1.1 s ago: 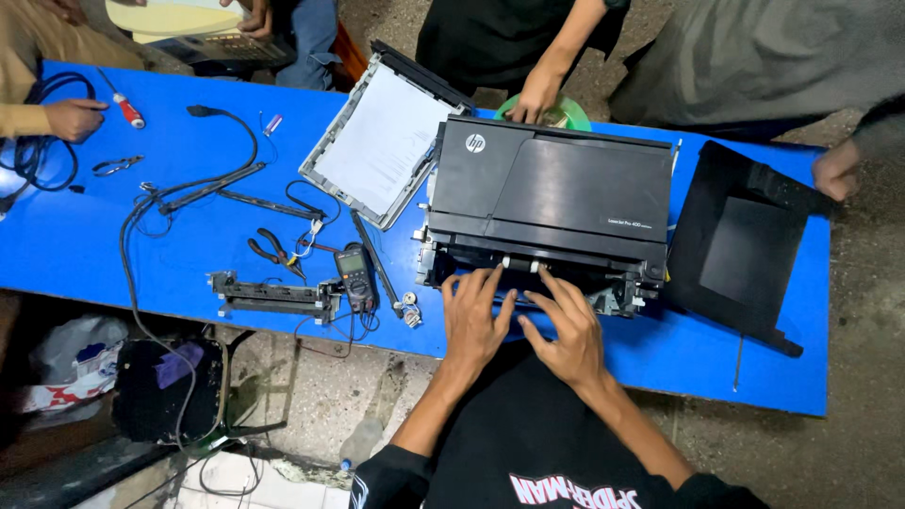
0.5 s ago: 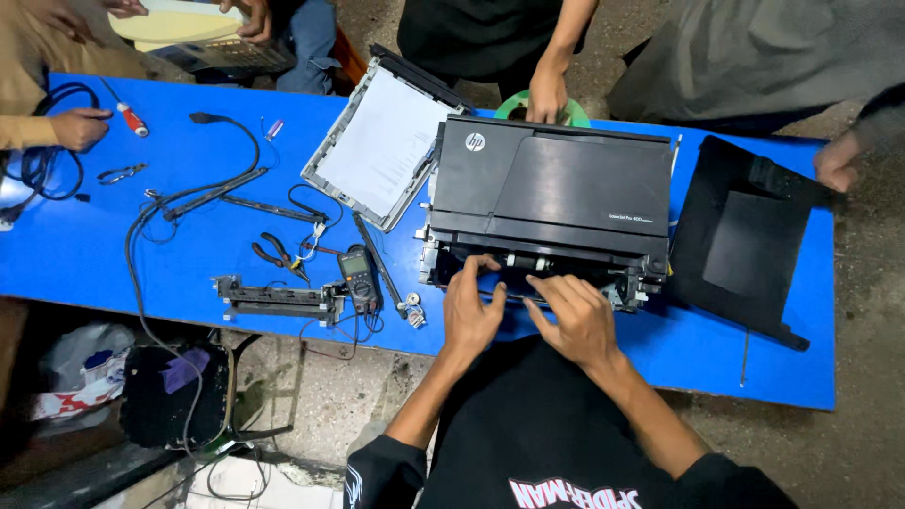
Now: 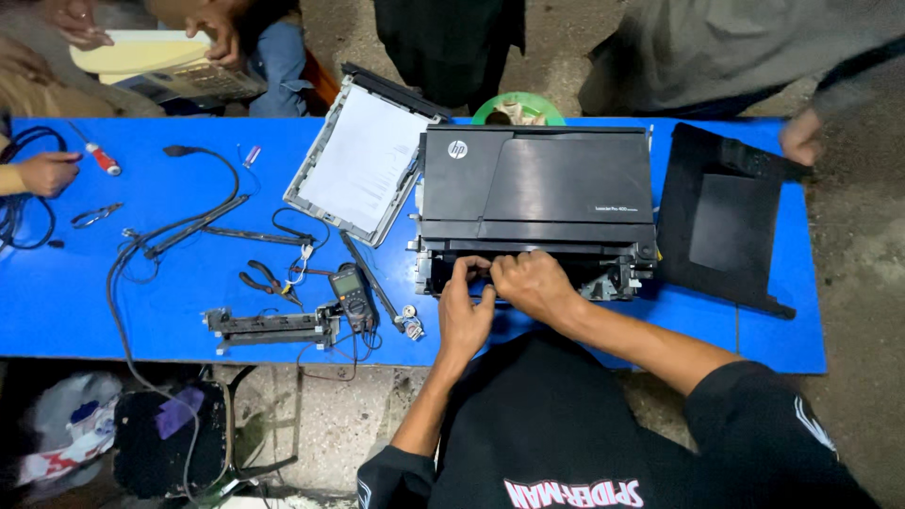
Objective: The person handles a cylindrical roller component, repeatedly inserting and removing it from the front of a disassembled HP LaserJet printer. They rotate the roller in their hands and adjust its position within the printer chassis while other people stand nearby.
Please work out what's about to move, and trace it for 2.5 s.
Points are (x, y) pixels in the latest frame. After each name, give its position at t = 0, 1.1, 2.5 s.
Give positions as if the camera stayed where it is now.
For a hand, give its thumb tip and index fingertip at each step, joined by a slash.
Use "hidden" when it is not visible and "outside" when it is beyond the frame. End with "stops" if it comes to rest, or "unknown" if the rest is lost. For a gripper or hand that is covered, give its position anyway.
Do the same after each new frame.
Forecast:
left hand: (491, 286)/(483, 263) (486, 275)/(482, 263) (524, 267)/(517, 233)
right hand: (510, 274)/(512, 271) (503, 276)/(500, 269) (553, 228)/(551, 219)

